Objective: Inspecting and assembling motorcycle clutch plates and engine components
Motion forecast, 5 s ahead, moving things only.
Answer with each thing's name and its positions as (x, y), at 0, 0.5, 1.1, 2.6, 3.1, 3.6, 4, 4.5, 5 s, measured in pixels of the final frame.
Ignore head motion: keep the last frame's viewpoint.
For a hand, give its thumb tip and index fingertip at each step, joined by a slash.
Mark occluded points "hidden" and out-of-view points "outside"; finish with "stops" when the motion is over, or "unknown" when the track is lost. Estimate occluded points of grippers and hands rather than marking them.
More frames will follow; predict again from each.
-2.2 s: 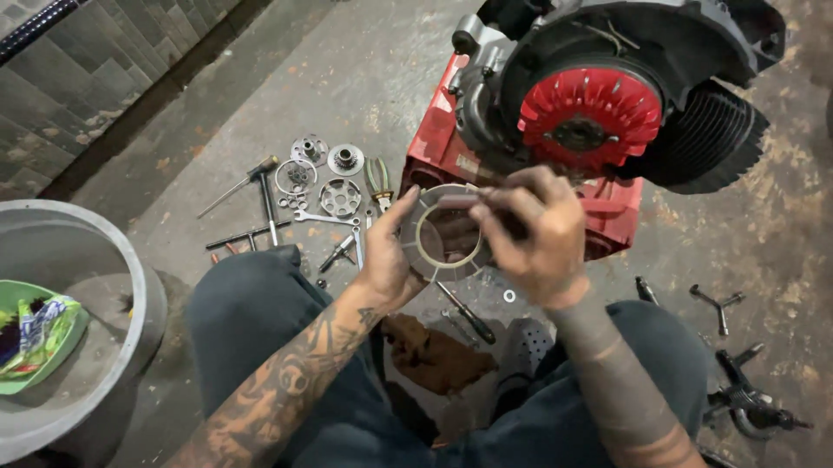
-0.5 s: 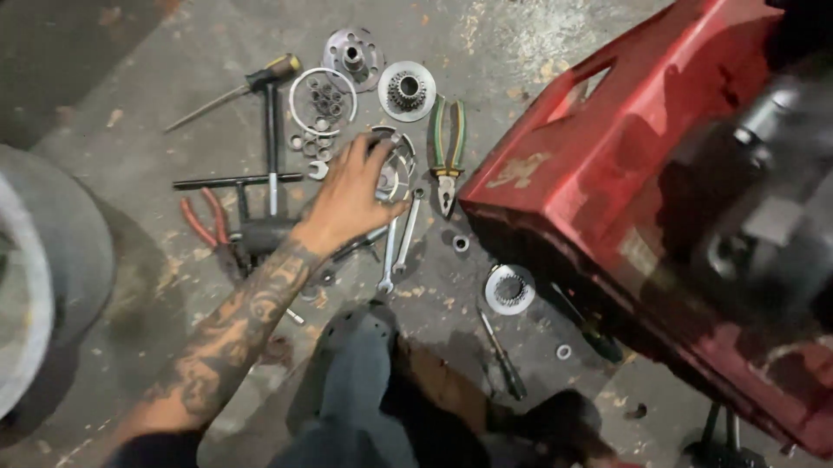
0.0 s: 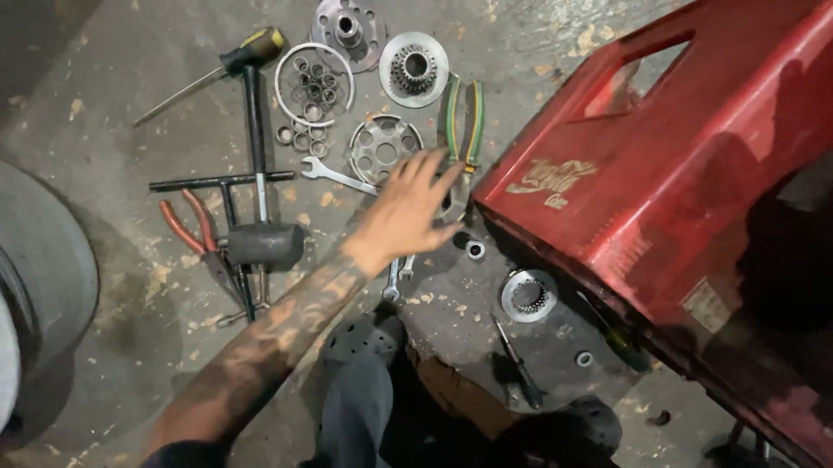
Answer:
tabbed clutch friction plate: (440, 192) (424, 170) stops
toothed steel clutch plate: (527, 295) (527, 295) (511, 291) (510, 296) (511, 294) (499, 289) (497, 289) (473, 325) (271, 358)
left hand: (454, 228)/(462, 165) (465, 256)/(478, 228) (486, 308)/(516, 275) (495, 302)/(526, 289) (491, 298)/(525, 288) (477, 300)/(508, 290) (473, 305)/(517, 280) (458, 357)/(488, 290) (235, 359)/(205, 296)

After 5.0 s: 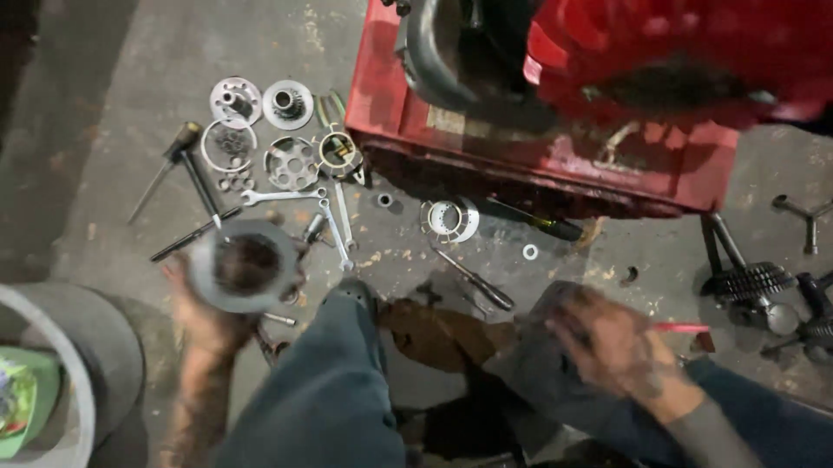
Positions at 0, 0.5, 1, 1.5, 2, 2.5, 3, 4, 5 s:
toothed steel clutch plate: (243, 265) hidden hidden (543, 313) (512, 273) (499, 279) (518, 292) (516, 290) (535, 279)
red toothbrush: (638, 325) (770, 372) (758, 440) (675, 374) (641, 365) (673, 377) (701, 336) (673, 364) (822, 311)
right hand: (559, 334)/(560, 319) (748, 387)/(742, 353) outside/(730, 420) (669, 416)/(631, 357) (652, 380)/(607, 327) (654, 396)/(617, 347) (653, 362)/(628, 324) (643, 353)/(633, 333) (724, 316)/(752, 324)

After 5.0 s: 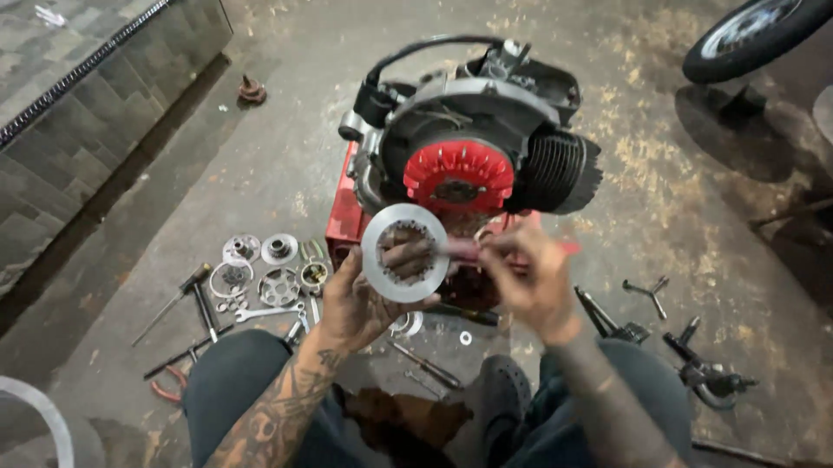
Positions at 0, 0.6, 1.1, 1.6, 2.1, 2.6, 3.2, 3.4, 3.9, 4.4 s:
toothed steel clutch plate: (405, 252) (411, 261) (416, 270) (432, 287) (439, 295) (436, 278) (391, 240) (393, 239) (384, 238) (383, 243)
red toothbrush: (501, 250) (516, 242) (506, 247) (506, 254) (497, 255) (452, 268) (440, 274) (448, 270) stops
left hand: (344, 244)/(413, 235) (354, 243)/(433, 245) (356, 242)/(438, 258) (374, 255)/(449, 277) (391, 268)/(455, 272) (406, 281)/(439, 260) (426, 283)/(369, 204) (435, 280)/(359, 201) (432, 275)/(343, 200) (432, 275)/(345, 205)
right hand: (475, 259)/(482, 259) (487, 254)/(493, 256) (481, 255)/(492, 252) (481, 258)/(489, 254) (475, 258)/(482, 255) (448, 272)/(451, 267) (442, 281)/(444, 274) (448, 279)/(449, 272) stops

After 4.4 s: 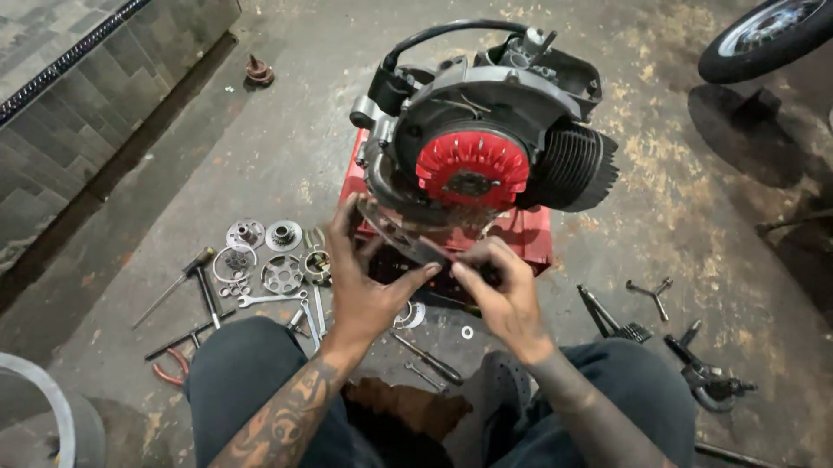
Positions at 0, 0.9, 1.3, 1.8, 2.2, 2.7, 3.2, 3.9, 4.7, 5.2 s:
toothed steel clutch plate: (394, 234) (388, 230) (394, 237) (396, 247) (393, 239) (401, 251) (405, 256) (405, 261) (426, 294) (432, 304)
red toothbrush: (458, 264) (457, 270) (472, 248) (474, 263) (480, 251) (497, 251) (479, 281) (512, 246) (507, 255) (497, 263)
left hand: (442, 269)/(358, 194) (384, 262)/(373, 195) (380, 261)/(383, 203) (363, 263)/(393, 199) (353, 246)/(396, 212) (343, 236)/(404, 226) (346, 235)/(412, 235) (352, 227)/(419, 247) (382, 254)/(438, 267) (397, 260)/(446, 274)
right hand: (455, 268)/(458, 263) (450, 274)/(452, 268) (458, 261)/(461, 255) (457, 272)/(462, 263) (461, 262)/(464, 255) (470, 260)/(473, 253) (460, 283)/(470, 273) (475, 262)/(484, 256) (472, 267)/(481, 260) (464, 273)/(472, 264)

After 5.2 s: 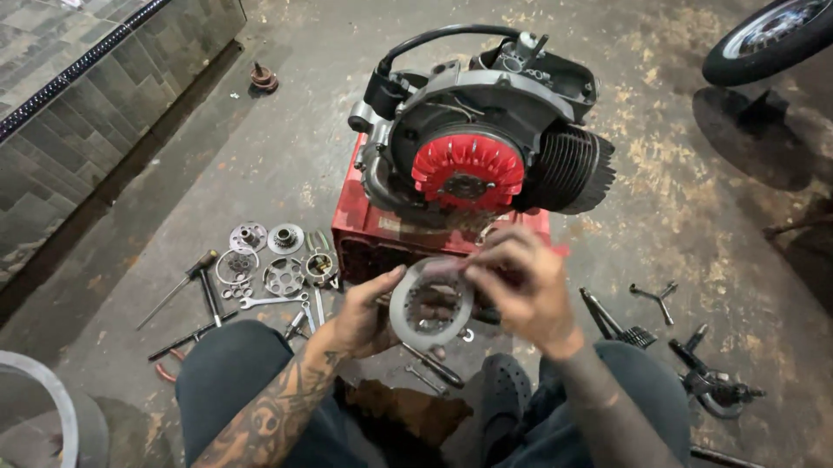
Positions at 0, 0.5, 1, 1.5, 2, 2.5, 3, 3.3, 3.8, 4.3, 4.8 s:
toothed steel clutch plate: (431, 303) (430, 296) (425, 268) (386, 234) (375, 235) (375, 237) (373, 244) (372, 242) (375, 249) (388, 251) (378, 263)
red toothbrush: (495, 261) (470, 264) (454, 270) (443, 288) (434, 276) (433, 278) (423, 293) (427, 295) (442, 277) (481, 252) (455, 285)
left hand: (396, 259)/(445, 273) (396, 274)/(443, 266) (397, 266)/(423, 229) (407, 259)/(348, 191) (410, 266)/(346, 192) (388, 269)/(346, 201) (350, 266)/(347, 205) (343, 257)/(357, 208) (326, 247)/(369, 218) (329, 239)/(387, 228) (323, 228)/(393, 244)
right hand: (462, 272)/(470, 263) (455, 270)/(463, 263) (444, 278)/(448, 268) (438, 282)/(439, 281) (430, 280)/(433, 273) (429, 286)/(430, 276) (421, 287)/(423, 280) (422, 293)/(425, 286) (429, 277)/(438, 265) (453, 260)/(464, 255) (430, 291)/(438, 286)

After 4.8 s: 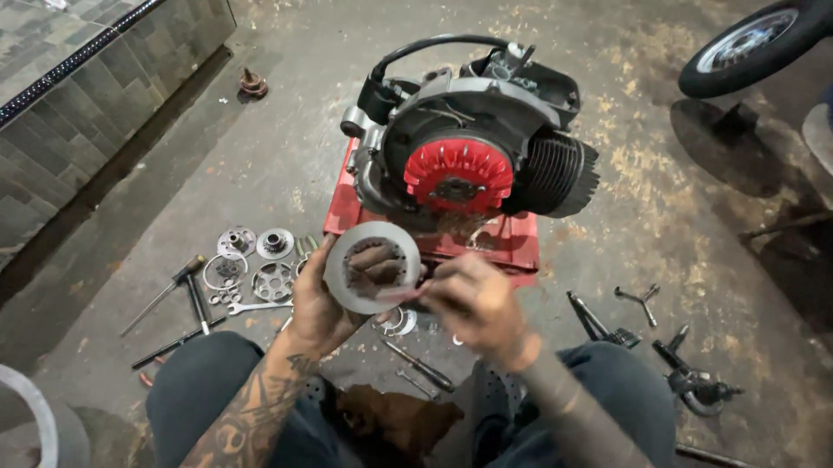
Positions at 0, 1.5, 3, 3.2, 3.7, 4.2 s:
toothed steel clutch plate: (372, 266) (408, 291) (366, 244) (366, 250) (366, 259) (375, 279)
red toothbrush: (449, 287) (469, 252) (436, 272) (433, 282) (456, 269) (473, 262)
left hand: (317, 231)/(387, 247) (370, 262)/(417, 267) (326, 246)/(354, 212) (317, 245)/(363, 223) (313, 229)/(375, 236) (327, 232)/(402, 258)
right hand: (424, 293)/(433, 289) (443, 260)/(451, 257) (423, 278)/(432, 273) (422, 282)/(430, 278) (436, 274)/(447, 269) (440, 274)/(451, 269)

